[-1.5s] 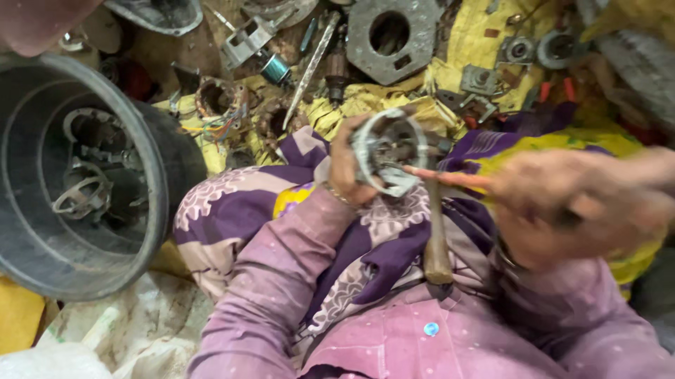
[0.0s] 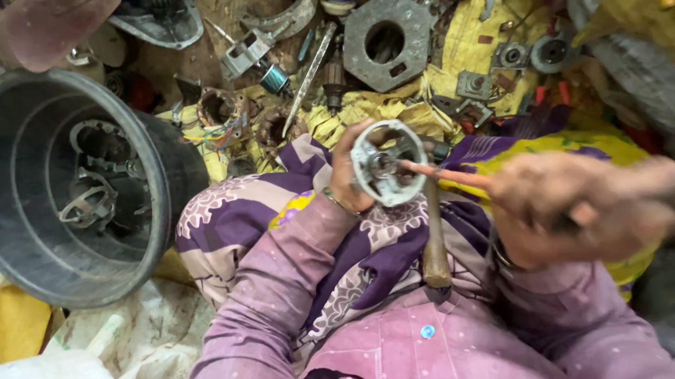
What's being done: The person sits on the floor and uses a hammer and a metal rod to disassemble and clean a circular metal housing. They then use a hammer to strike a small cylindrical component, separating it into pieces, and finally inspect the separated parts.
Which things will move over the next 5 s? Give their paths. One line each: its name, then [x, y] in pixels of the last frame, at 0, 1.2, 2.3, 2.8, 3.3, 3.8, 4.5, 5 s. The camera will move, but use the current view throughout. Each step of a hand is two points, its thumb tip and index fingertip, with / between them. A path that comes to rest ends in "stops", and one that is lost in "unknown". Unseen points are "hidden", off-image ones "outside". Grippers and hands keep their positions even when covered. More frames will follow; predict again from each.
circular metal housing: [389, 162] [240, 19] [63, 177] [37, 213] outside outside outside outside
hammer with wooden handle: [433, 213] [433, 213] [405, 202] [441, 170] [391, 106] [429, 67] [436, 68] [452, 91]
orange screwdriver-like rod: [454, 177] [434, 98] hidden hidden hidden hidden hidden hidden
left hand: [366, 118]/[415, 128] [391, 86]/[337, 10] [400, 61]/outside [399, 54]/outside [399, 61]/outside [402, 69]/outside [347, 4]/outside [386, 11]/outside
right hand: [625, 239]/[581, 225] [427, 118]/[443, 102] [462, 195]/[444, 196] [491, 198]/[494, 158] [424, 140]/[448, 82] [463, 135]/[492, 82] [464, 129]/[505, 67] [488, 128]/[528, 44]

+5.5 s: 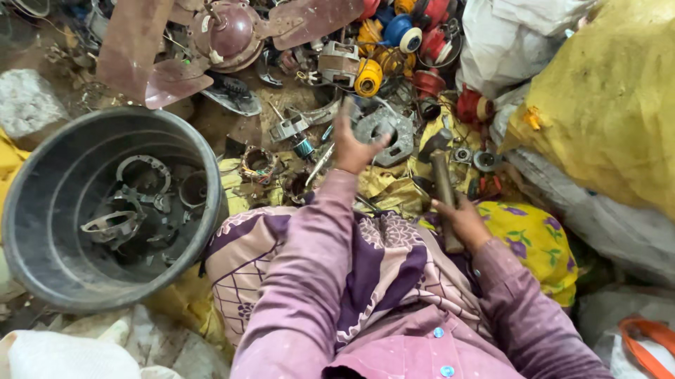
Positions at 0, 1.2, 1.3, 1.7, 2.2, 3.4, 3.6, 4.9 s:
hammer with wooden handle: [443, 181] [440, 194] [442, 193] [439, 189] [437, 194] [462, 169] [526, 151] [471, 163]
small metal bearing bracket: hidden [381, 137] [381, 137] [381, 137] [368, 137] [389, 152] [394, 158] [384, 142]
left hand: [390, 134]/[347, 95] [333, 144]/[325, 142] [281, 118]/[260, 99] [338, 135]/[348, 115] [360, 143]/[359, 137] [374, 159]/[378, 151] [370, 154]/[372, 142] [365, 162]/[374, 140]
right hand: [434, 205]/[440, 198] [431, 203]/[427, 207] [435, 201]/[429, 210] [432, 198]/[429, 210] [430, 201]/[426, 210] [444, 202]/[456, 180] [481, 189]/[483, 179] [468, 170]/[464, 190]

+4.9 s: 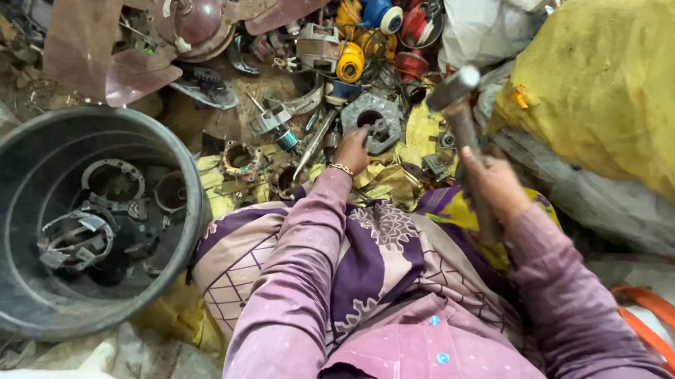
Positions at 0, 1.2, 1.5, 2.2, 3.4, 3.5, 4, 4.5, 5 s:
hammer with wooden handle: [469, 147] [436, 176] stops
small metal bearing bracket: [378, 130] [370, 127] [370, 127] [369, 127] [363, 129] [363, 129] [342, 120] [334, 108] [341, 106]
left hand: [360, 151]/[367, 128] [359, 132]/[357, 132] [359, 121]/[355, 119] [361, 131]/[359, 132] [361, 127]/[364, 125] [368, 126]/[364, 120] [344, 112]/[338, 102] [340, 104]/[338, 99] [338, 114]/[345, 88]
right hand: [466, 154]/[463, 175] [424, 173]/[423, 181] stops

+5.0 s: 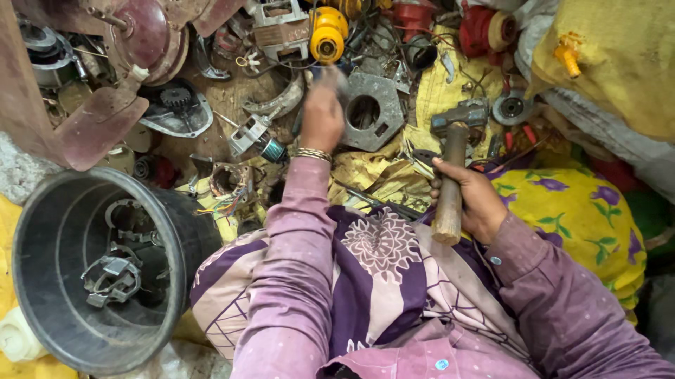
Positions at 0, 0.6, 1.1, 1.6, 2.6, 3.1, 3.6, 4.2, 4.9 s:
hammer with wooden handle: [452, 168] [442, 162] [441, 164] [442, 169] [504, 157] [502, 156] [508, 155] [508, 160] [500, 164]
left hand: [327, 100]/[327, 66] [436, 82]/[448, 70] [434, 72]/[441, 63] unknown
right hand: [438, 162]/[436, 171] [424, 160]/[416, 171] [426, 157]/[420, 169] [433, 155]/[424, 160] [499, 137]/[496, 145] [499, 135]/[496, 145] [503, 135]/[499, 144] [501, 143]/[496, 149] [493, 146]/[489, 151]

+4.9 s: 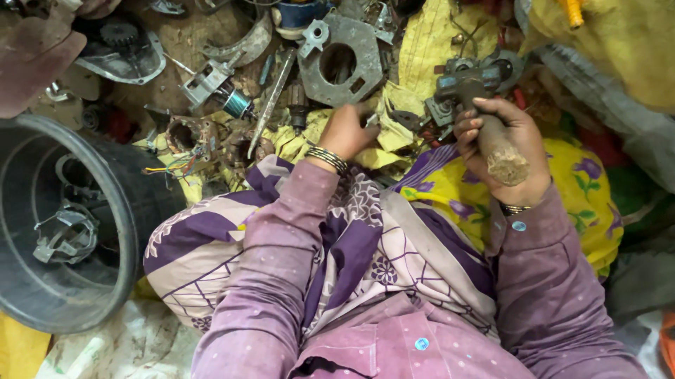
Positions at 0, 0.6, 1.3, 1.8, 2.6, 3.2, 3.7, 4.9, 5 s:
hammer with wooden handle: [486, 123] [485, 122] [483, 121] [481, 124] [474, 117] [475, 124] [374, 38] outside [379, 36]
small metal bearing bracket: [314, 37] [314, 37] [314, 37] [314, 37] [308, 33] [287, 60] stops
left hand: [377, 125]/[371, 112] [354, 129]/[347, 121] [335, 125]/[335, 123] [312, 65]/[298, 42] [310, 58]/[300, 43] [233, 75]/[218, 52] [190, 101]/[199, 96] [169, 101]/[179, 94] [176, 102]/[185, 96]
right hand: [480, 103]/[475, 108] [478, 100]/[475, 108] [475, 101]/[473, 108] [475, 101]/[472, 107] [467, 97]/[466, 104] [461, 104]/[463, 116] [363, 57]/[375, 43] [394, 34]/[424, 40] [374, 57]/[403, 67]

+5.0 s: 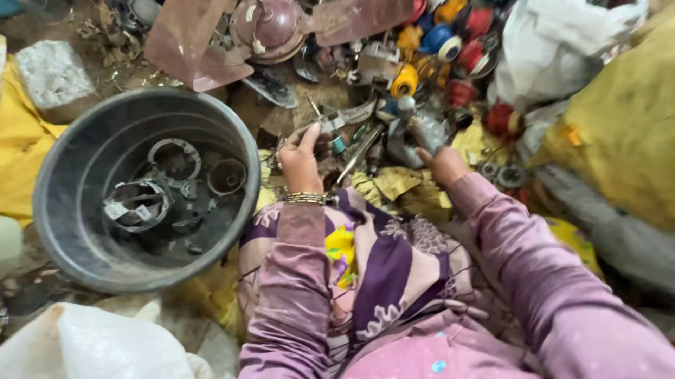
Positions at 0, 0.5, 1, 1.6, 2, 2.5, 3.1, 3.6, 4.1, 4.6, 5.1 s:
hammer with wooden handle: [421, 135] [558, 91] [407, 131] [442, 187] [442, 189] [444, 192] [441, 193] [443, 197] [443, 188] stops
small metal bearing bracket: [393, 119] [393, 119] [393, 119] [393, 119] [397, 121] [392, 130] [357, 149] hidden hidden hidden hidden
small cylindrical bushing: hidden hidden hidden hidden hidden hidden hidden hidden [369, 131] [369, 134] [427, 162]
left hand: [311, 118]/[315, 118] [306, 118]/[311, 117] [313, 123]/[316, 123] [372, 141]/[369, 128] [384, 136]/[388, 109] [368, 149]/[382, 127] [317, 152]/[319, 140] [342, 111]/[342, 92] [366, 137]/[370, 120] [371, 134]/[372, 130] [419, 167]/[422, 163]
right hand: [416, 145]/[429, 159] [578, 30]/[569, 54] [404, 141]/[415, 160] [430, 191]/[448, 195] [425, 169]/[426, 174] [423, 171]/[424, 175] [422, 172]/[425, 176] [423, 177]/[427, 179] [418, 172]/[419, 176] [417, 175]/[419, 178] [434, 163]/[431, 163]

